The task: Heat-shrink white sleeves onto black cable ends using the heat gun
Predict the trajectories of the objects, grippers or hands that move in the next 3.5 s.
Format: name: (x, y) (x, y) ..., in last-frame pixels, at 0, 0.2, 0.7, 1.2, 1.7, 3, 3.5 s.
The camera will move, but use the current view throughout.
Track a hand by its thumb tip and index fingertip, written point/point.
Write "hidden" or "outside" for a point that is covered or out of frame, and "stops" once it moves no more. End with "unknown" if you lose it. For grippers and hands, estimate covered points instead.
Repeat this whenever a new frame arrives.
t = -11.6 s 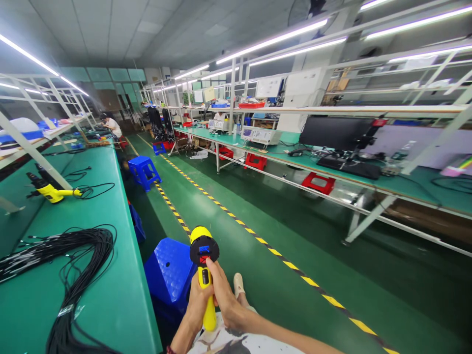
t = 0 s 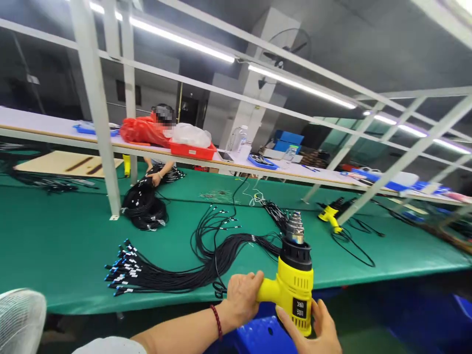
yellow and black heat gun: (292, 283) (274, 276) (234, 257) (171, 203) (162, 194) hidden (190, 227)
left hand: (258, 299)/(262, 279) (242, 301)/(246, 283) (216, 299)/(212, 285) (180, 227)/(176, 223) (170, 216)/(168, 211) (171, 241)/(173, 236) (185, 256)/(179, 234)
right hand: (277, 299)/(316, 296) (254, 286)/(295, 283) (222, 263)/(233, 255) (197, 247)/(200, 235) (191, 283)/(189, 274) unknown

